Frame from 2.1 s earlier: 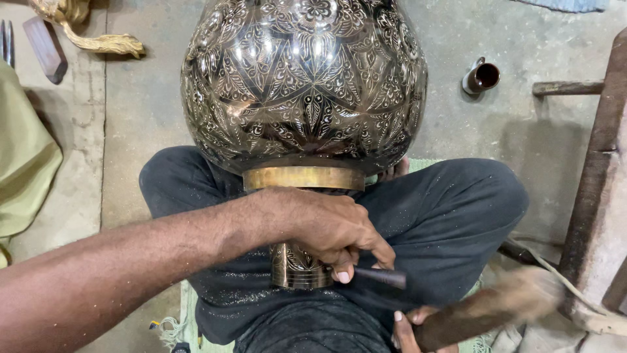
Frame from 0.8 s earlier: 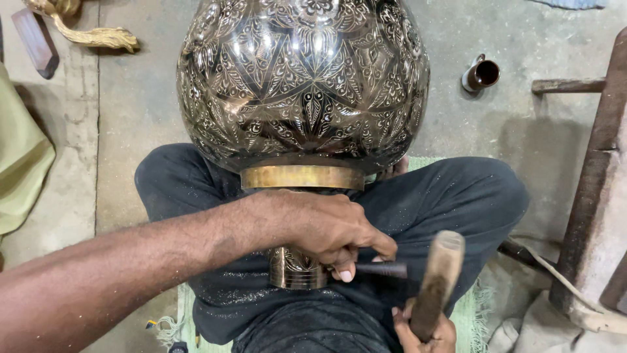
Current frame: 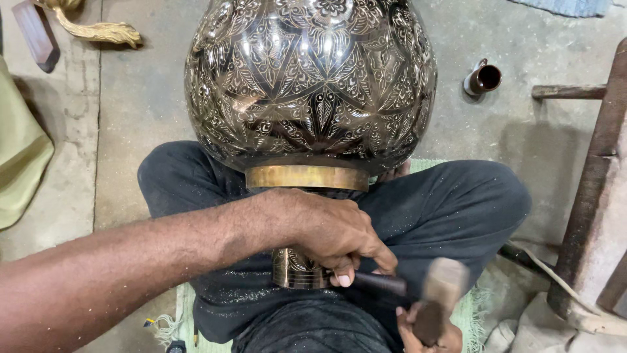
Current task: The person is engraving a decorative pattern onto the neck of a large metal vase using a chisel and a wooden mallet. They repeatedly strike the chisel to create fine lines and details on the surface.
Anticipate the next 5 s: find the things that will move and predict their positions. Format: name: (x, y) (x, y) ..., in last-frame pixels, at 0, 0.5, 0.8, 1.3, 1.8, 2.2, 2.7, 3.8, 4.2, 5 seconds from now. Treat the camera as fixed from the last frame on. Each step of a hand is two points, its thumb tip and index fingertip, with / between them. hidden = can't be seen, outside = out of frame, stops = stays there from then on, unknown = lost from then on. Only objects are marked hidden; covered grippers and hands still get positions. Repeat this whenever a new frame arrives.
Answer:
large engraved metal vase: (311, 93) (311, 93) (311, 93) (311, 93) (311, 93) (311, 93) (311, 93) (307, 76) (312, 79) (293, 67)
dark metal chisel: (374, 281) (375, 282) (375, 286) (376, 285) (376, 284) (243, 166) (223, 233) (248, 219) (234, 222) (210, 227)
wooden mallet stick: (438, 299) (428, 296) (504, 343) (516, 345) (523, 339) (405, 316) (368, 299) (382, 305) (368, 297) (332, 285)
left hand: (351, 284)/(390, 276) (354, 292)/(400, 270) (351, 296)/(397, 273) (351, 296)/(397, 271) (352, 293)/(393, 272) (248, 195)/(260, 152) (235, 234)/(229, 222) (230, 219)/(267, 231) (230, 226)/(247, 204) (232, 212)/(225, 209)
right hand: (398, 315)/(407, 315) (404, 311)/(418, 319) (407, 314)/(423, 313) (424, 307)/(438, 318) (426, 318)/(442, 306) (432, 329)/(429, 307) (416, 326)/(403, 302) (325, 293)/(324, 269) (309, 295)/(305, 272) (342, 309)/(335, 286)

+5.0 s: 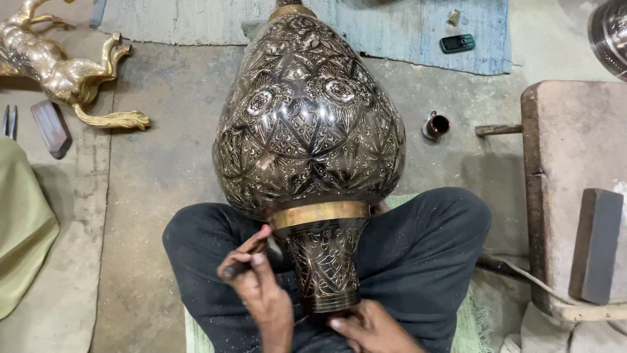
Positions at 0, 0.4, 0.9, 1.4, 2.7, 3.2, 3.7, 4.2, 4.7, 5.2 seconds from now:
large engraved metal vase: (310, 139) (312, 165) stops
dark metal chisel: (242, 265) (252, 222) (351, 214) (360, 217) (363, 223) (357, 224) (364, 225) (362, 229) (364, 234) (355, 228)
wooden mallet stick: (338, 316) (373, 330) (482, 285) (417, 209) (394, 195) (385, 211) (437, 193) (467, 198) (446, 223) (404, 205)
left hand: (260, 249)/(252, 249) (267, 238)/(259, 211) (346, 229)/(355, 196) (343, 233)/(358, 205) (339, 238)/(354, 209) (332, 240)/(355, 208) (331, 238)/(358, 213) (338, 240)/(358, 219) (323, 246)/(359, 222) (334, 247)/(350, 217)
right hand: (351, 336)/(341, 316) outside/(401, 328) (502, 344)/(472, 305) (434, 261)/(442, 239) (424, 227)/(430, 216) (427, 237)/(436, 227) (417, 227)/(423, 223) (423, 234)/(424, 221) (443, 241)/(442, 228) (435, 236)/(438, 224)

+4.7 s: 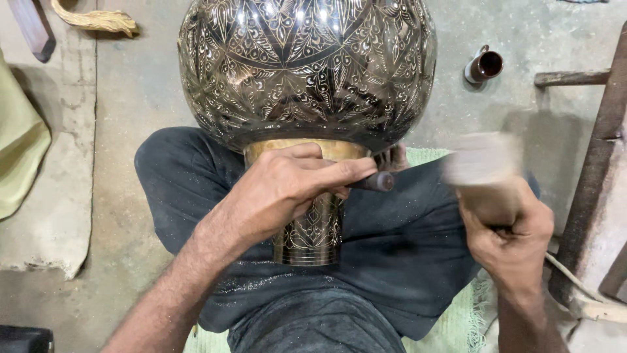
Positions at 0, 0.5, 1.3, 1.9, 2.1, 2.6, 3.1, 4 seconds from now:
dark metal chisel: (369, 181) (359, 172) (338, 175) (333, 172) (332, 170) (358, 166) (357, 164) (347, 172)
wooden mallet stick: (487, 181) (433, 153) (458, 99) (379, 162) (387, 134) (487, 108) (392, 132) (375, 146)
left hand: (316, 190)/(365, 164) (329, 193)/(354, 156) (327, 190)/(328, 159) (324, 194)/(333, 176) (329, 185)/(329, 153) (334, 190)/(348, 150) (339, 193)/(345, 157) (337, 193)/(341, 158)
right hand: (477, 204)/(480, 187) (467, 197)/(475, 182) (463, 168)/(472, 151) (473, 179)/(460, 156) (474, 178)/(465, 151) (436, 173)/(439, 155) (443, 179)/(449, 163) (457, 181)/(453, 157)

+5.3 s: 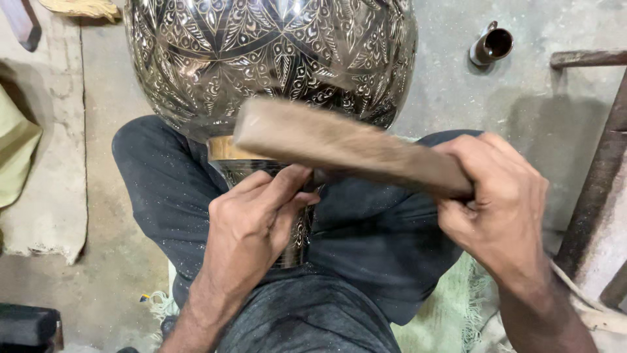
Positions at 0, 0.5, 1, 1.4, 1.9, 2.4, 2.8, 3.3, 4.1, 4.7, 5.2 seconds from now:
dark metal chisel: (319, 177) (318, 176) (223, 162) (225, 175) (231, 162) (230, 166) (244, 190) (231, 194) (228, 176) (225, 161) (232, 165)
wooden mallet stick: (353, 147) (414, 115) (449, 109) (428, 96) (297, 87) (313, 105) (255, 162) (228, 155) (165, 167) (285, 100) (208, 119)
left hand: (306, 196)/(308, 164) (307, 201)/(302, 168) (240, 184)/(219, 145) (242, 182)/(218, 152) (247, 176)/(224, 159) (247, 175)/(221, 147) (262, 174)/(252, 167) (257, 174)/(250, 165) (260, 178)/(260, 164) (236, 176)/(215, 140) (234, 178)/(230, 157)
right hand: (434, 181)/(433, 158) (435, 184)/(440, 165) (454, 190)/(470, 168) (492, 179)/(505, 139) (464, 185)/(445, 130) (468, 151)/(451, 102) (405, 156)/(376, 122) (373, 148)/(357, 131) (313, 123)/(308, 115) (430, 125)/(406, 88) (366, 144)/(321, 109)

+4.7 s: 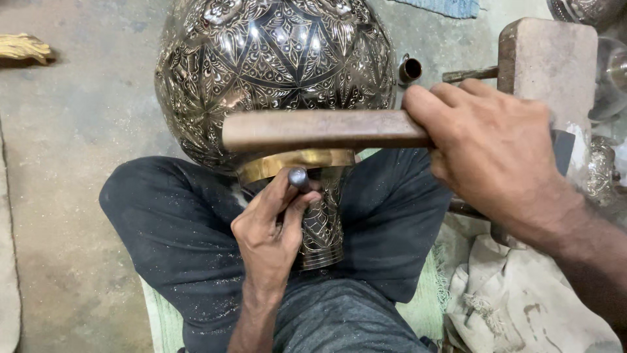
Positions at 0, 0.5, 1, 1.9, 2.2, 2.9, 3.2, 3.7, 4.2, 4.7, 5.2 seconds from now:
dark metal chisel: (298, 181) (298, 186) (294, 182) (297, 185) (296, 178) (303, 188) (300, 182) (300, 186) (288, 182) (274, 178) (321, 170)
wooden mallet stick: (331, 130) (295, 148) (337, 137) (344, 152) (328, 128) (339, 157) (329, 150) (328, 140) (325, 175) (382, 134) (383, 121)
left hand: (302, 193)/(295, 165) (295, 198)/(301, 178) (298, 194)/(292, 163) (296, 194)/(295, 172) (300, 195)/(298, 170) (301, 199)/(298, 180) (300, 200)/(300, 177) (300, 200)/(302, 189) (300, 206)/(304, 188) (284, 181)/(273, 155) (317, 178)/(321, 148)
right hand: (440, 131)/(427, 112) (432, 141)/(409, 125) (454, 147)/(441, 120) (452, 158)/(444, 143) (456, 148)/(440, 131) (449, 157)/(438, 148) (439, 161)/(428, 148) (433, 161)/(417, 148) (433, 169)/(427, 154) (435, 186)/(437, 141) (455, 168)/(460, 150)

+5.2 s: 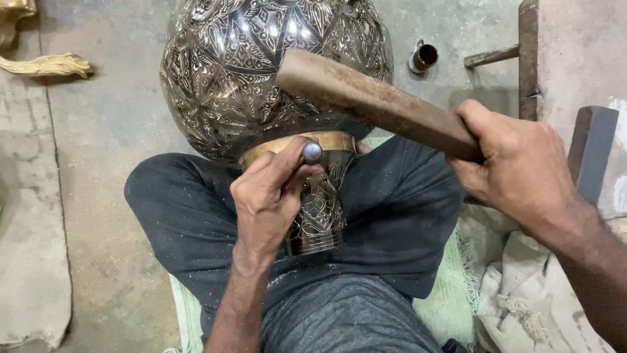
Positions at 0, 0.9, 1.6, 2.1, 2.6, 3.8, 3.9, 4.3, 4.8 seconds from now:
dark metal chisel: (310, 156) (315, 148) (312, 157) (323, 152) (335, 147) (326, 153) (328, 149) (329, 148) (319, 148)
wooden mallet stick: (380, 105) (359, 122) (357, 133) (359, 139) (372, 129) (378, 137) (424, 115) (402, 119) (411, 93)
left hand: (309, 165)/(305, 134) (310, 163)/(314, 135) (306, 164)/(312, 132) (312, 163)/(314, 145) (314, 167)/(334, 129) (316, 165)/(325, 139) (319, 165)/(324, 140) (321, 161)/(328, 133) (311, 164)/(316, 134)
right hand: (461, 150)/(463, 131) (438, 157)/(446, 132) (443, 158)/(448, 126) (444, 159)/(445, 138) (422, 169)/(426, 143) (434, 161)/(438, 148) (433, 159)/(442, 150) (435, 158)/(444, 139) (438, 152)/(443, 132)

